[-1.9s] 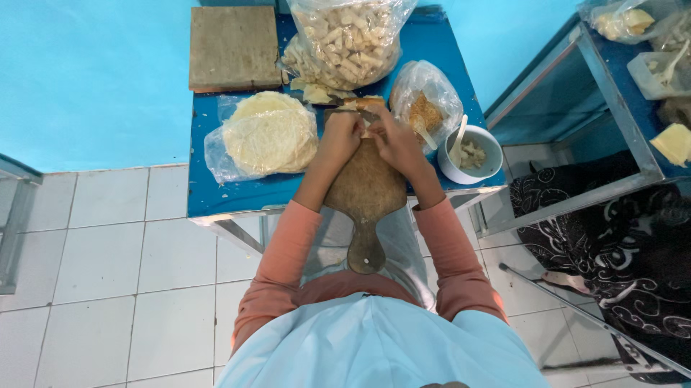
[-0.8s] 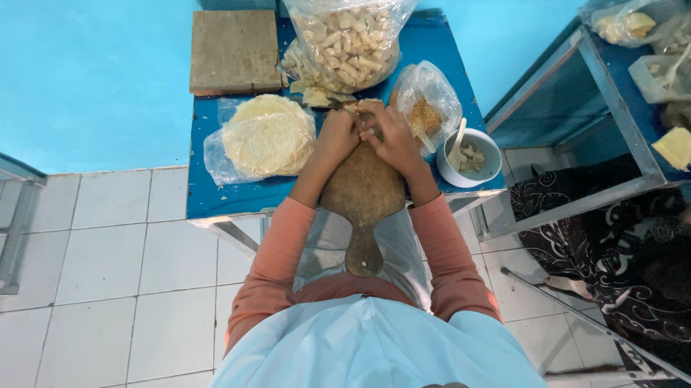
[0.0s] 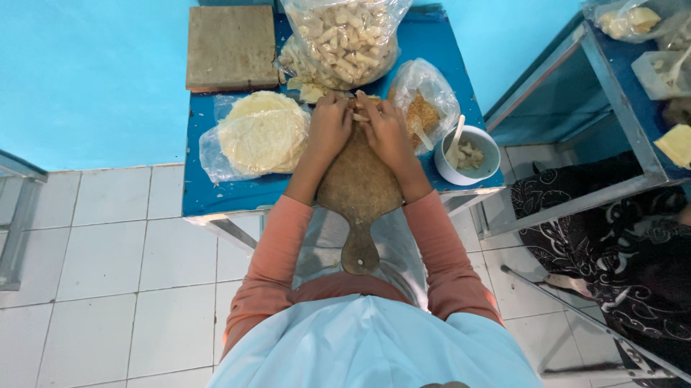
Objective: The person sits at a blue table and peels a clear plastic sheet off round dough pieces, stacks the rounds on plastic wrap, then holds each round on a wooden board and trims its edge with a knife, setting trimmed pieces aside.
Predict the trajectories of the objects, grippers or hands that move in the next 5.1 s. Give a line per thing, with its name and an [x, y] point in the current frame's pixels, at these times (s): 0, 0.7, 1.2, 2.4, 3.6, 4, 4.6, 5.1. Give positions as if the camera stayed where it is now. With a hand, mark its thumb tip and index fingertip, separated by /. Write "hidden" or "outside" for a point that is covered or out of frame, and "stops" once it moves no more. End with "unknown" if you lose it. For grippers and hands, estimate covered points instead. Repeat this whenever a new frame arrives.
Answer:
small rolled dough piece: [354, 109] [349, 87] hidden hidden hidden hidden hidden hidden
clear plastic sheet: [235, 148] [235, 148] [235, 148] [264, 196] [259, 200] [257, 192] stops
left hand: [352, 108]/[351, 101] [353, 90]/[348, 77] outside [248, 238]/[255, 236] [267, 239]/[260, 231] [309, 180]/[295, 159] [300, 163]/[281, 154] [303, 169]/[282, 149]
right hand: [366, 126]/[361, 93] [375, 112]/[390, 81] [371, 117]/[380, 88] [297, 149]/[282, 117] [297, 145]/[262, 117] [294, 133]/[259, 99] [301, 142]/[267, 95] [298, 140]/[269, 97]

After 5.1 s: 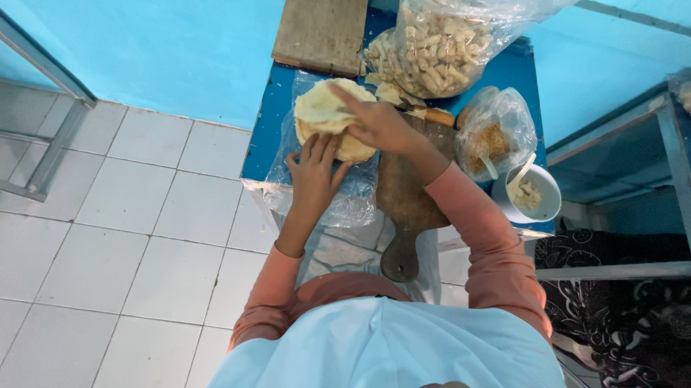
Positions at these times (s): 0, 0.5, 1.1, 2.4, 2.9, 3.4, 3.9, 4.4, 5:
clear plastic sheet: [335, 183] [335, 183] [335, 183] [335, 183] [335, 183] [326, 167] [337, 129] [334, 124] [321, 161]
thin stack of yellow dough rounds: [330, 107] [412, 89] [424, 184] [431, 194] [446, 192] [430, 193] [428, 196] [434, 189] [428, 189]
left hand: [349, 162]/[336, 137] [360, 173]/[356, 155] [411, 215]/[411, 191] [396, 203]/[393, 200] [360, 241]/[368, 191] [286, 187]/[293, 179] [320, 94]/[314, 67] [310, 123]/[313, 93] [309, 214]/[306, 189]
right hand: [352, 133]/[338, 84] [434, 103]/[473, 68] [410, 231]/[472, 191] [429, 207]/[466, 184] [448, 201]/[504, 183] [439, 203]/[479, 182] [436, 208]/[472, 186] [436, 189]/[499, 135] [338, 129]/[342, 78]

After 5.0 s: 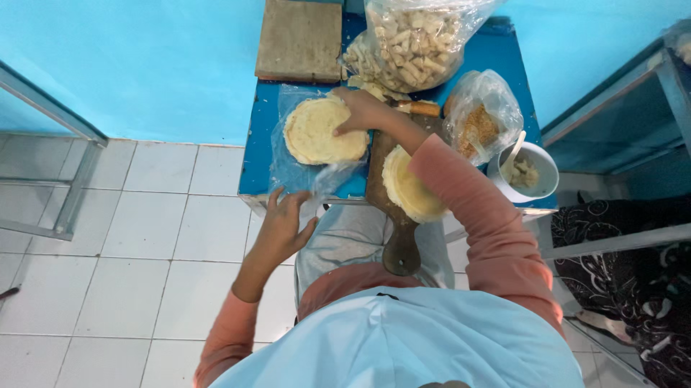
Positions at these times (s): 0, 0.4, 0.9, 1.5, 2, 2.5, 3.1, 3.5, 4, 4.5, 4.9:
clear plastic sheet: [313, 167] [319, 175] [321, 174] [307, 166] [311, 165] [301, 172] [338, 155] [330, 153] [329, 162] [321, 139] [320, 112]
thick stack of dough rounds: [325, 131] [326, 132] [324, 132] [347, 85] [357, 47] [387, 31] [375, 42] [329, 79] [321, 116] [319, 127] [319, 127]
left hand: [314, 220]/[307, 196] [326, 219]/[330, 208] [326, 223]/[331, 208] [305, 237]/[312, 224] [316, 236]/[321, 220] [311, 235]/[315, 221] [348, 210]/[356, 201] [343, 207]/[348, 199] [345, 207]/[347, 199] [293, 146]/[297, 142] [357, 128]/[351, 100]
right hand: [333, 134]/[329, 84] [332, 133]/[328, 66] [328, 168]/[291, 120] [369, 67]/[369, 21] [389, 29]/outside outside [409, 17]/outside [354, 78]/[342, 50] [327, 145]/[306, 126] [355, 166]/[331, 127] [360, 91]/[351, 57]

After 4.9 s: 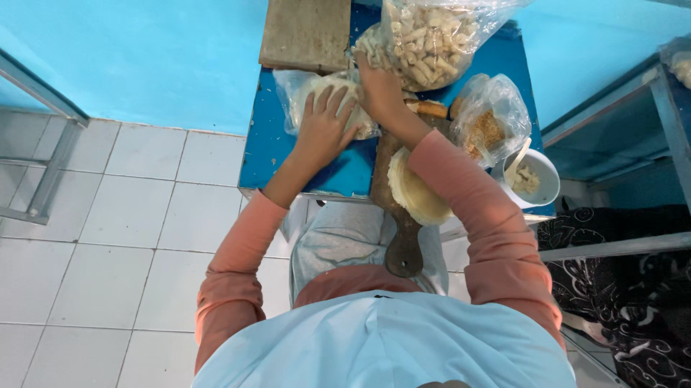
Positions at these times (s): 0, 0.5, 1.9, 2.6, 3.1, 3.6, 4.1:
clear plastic sheet: [322, 105] [326, 105] [325, 127] stops
thin stack of yellow dough rounds: [423, 184] [423, 184] [418, 184] [405, 190] [403, 194] [401, 194] [386, 197]
left hand: [359, 124]/[355, 94] [374, 133]/[362, 75] [385, 196]/[389, 173] [390, 218]/[386, 196] [391, 223]/[381, 198] [388, 226]/[379, 202] [384, 202]/[366, 187]
right hand: [363, 86]/[356, 50] [432, 128]/[424, 105] [403, 215]/[433, 188] [398, 223]/[419, 203] [403, 223]/[428, 198] [395, 221]/[424, 185] [410, 202]/[424, 200]

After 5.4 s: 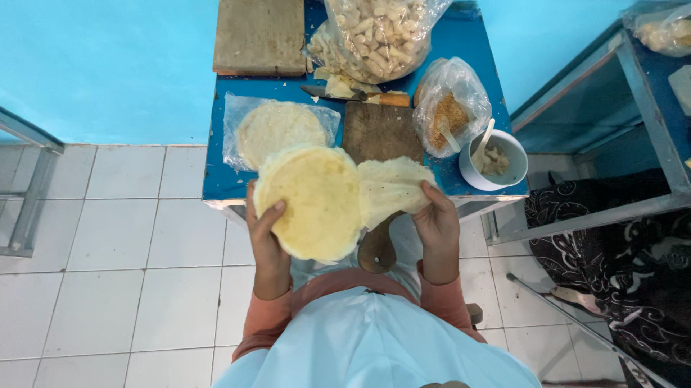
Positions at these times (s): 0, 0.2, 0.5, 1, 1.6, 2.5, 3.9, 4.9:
thin stack of yellow dough rounds: [310, 203] [281, 204] [277, 206] [284, 205] [287, 208] [378, 190] [295, 149] [294, 150]
single thin dough round: [394, 188] [415, 196] [428, 138] [384, 144] [380, 154] stops
single thin dough round: hidden hidden hidden hidden hidden hidden [451, 198] [385, 195]
left hand: [282, 204]/[270, 177] [248, 208]/[239, 178] [243, 212]/[233, 184] [256, 211]/[244, 186] [261, 211]/[249, 190] [370, 207]/[362, 182] [267, 141]/[245, 117] [379, 186]/[380, 181]
right hand: [429, 183]/[415, 171] [449, 181]/[451, 170] [415, 150]/[413, 143] [374, 179]/[382, 138] [378, 185]/[374, 161] [374, 226]/[396, 195] [481, 193]/[497, 187] [404, 195]/[422, 166]

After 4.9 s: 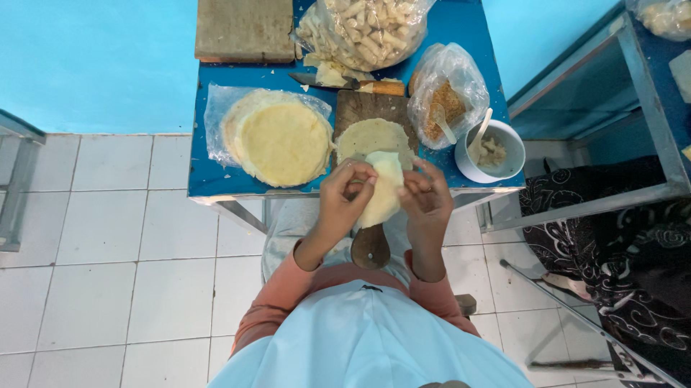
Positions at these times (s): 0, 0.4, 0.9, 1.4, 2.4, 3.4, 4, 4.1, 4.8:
single thin dough round: [379, 188] [370, 176] [373, 182] [374, 202] [471, 184] [385, 119] [373, 152] stops
single thin dough round: hidden hidden hidden [366, 204] [290, 131] [287, 122] [287, 122] [287, 122] [350, 177]
left hand: [373, 179]/[374, 173] [376, 186]/[373, 176] [375, 189]/[371, 184] [372, 186]/[370, 180] [256, 111]/[248, 109] [364, 146]/[363, 135] [337, 176]/[338, 166] [297, 144]/[295, 126] [336, 158]/[332, 155]
right hand: [399, 187]/[416, 157] [389, 193]/[416, 160] [396, 188]/[416, 158] [376, 195]/[403, 158] [464, 179]/[493, 161] [416, 151]/[418, 146] [414, 193]/[402, 179] [416, 193]/[409, 177] [357, 218]/[388, 170]

